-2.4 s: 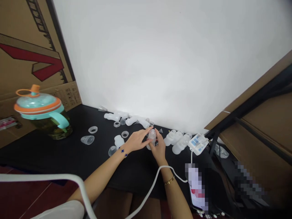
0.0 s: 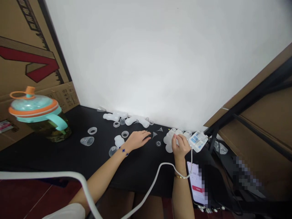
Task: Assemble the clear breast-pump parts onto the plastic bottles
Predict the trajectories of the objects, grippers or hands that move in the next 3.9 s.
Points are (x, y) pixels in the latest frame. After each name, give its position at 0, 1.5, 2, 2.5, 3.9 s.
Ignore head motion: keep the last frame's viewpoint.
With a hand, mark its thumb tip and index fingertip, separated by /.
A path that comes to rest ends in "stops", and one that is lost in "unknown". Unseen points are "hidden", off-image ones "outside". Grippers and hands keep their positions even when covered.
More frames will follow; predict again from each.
translucent screw collar ring: (125, 134) hidden (140, 127) (144, 126) (148, 129)
clear silicone nipple: (158, 144) hidden (152, 136) (153, 136) (150, 137)
left hand: (150, 138)/(151, 134) (127, 136)/(129, 133) (140, 129)/(141, 126) (147, 130)/(145, 126) (150, 132)/(150, 127)
right hand: (175, 135)/(173, 137) (160, 142)/(157, 142) (155, 136)/(154, 133) (157, 136)/(157, 137) (154, 137)/(153, 136)

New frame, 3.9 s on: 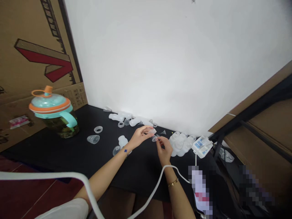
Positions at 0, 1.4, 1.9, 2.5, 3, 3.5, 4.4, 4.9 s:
translucent screw collar ring: (152, 131) (154, 140) (155, 140) (154, 137) (155, 139) (155, 139) (154, 139) (152, 137)
left hand: (154, 134)/(154, 129) (157, 140)/(157, 138) (156, 137)/(154, 137) (155, 135)/(154, 135) (155, 138)/(156, 138) (156, 138)/(156, 138) (155, 136)/(154, 137) (153, 132)/(152, 134)
right hand: (158, 139)/(157, 138) (157, 140)/(157, 139) (157, 140)/(158, 140) (151, 142)/(156, 133) (152, 140)/(155, 133) stops

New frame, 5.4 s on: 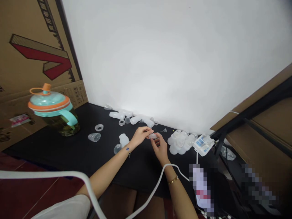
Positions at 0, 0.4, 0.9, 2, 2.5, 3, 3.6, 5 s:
right hand: (152, 139)/(153, 133) (150, 140)/(153, 131) (153, 139)/(154, 133) (151, 139)/(150, 142) (151, 138)/(151, 142) (151, 138)/(151, 143) (152, 138)/(152, 144) (152, 138)/(152, 145)

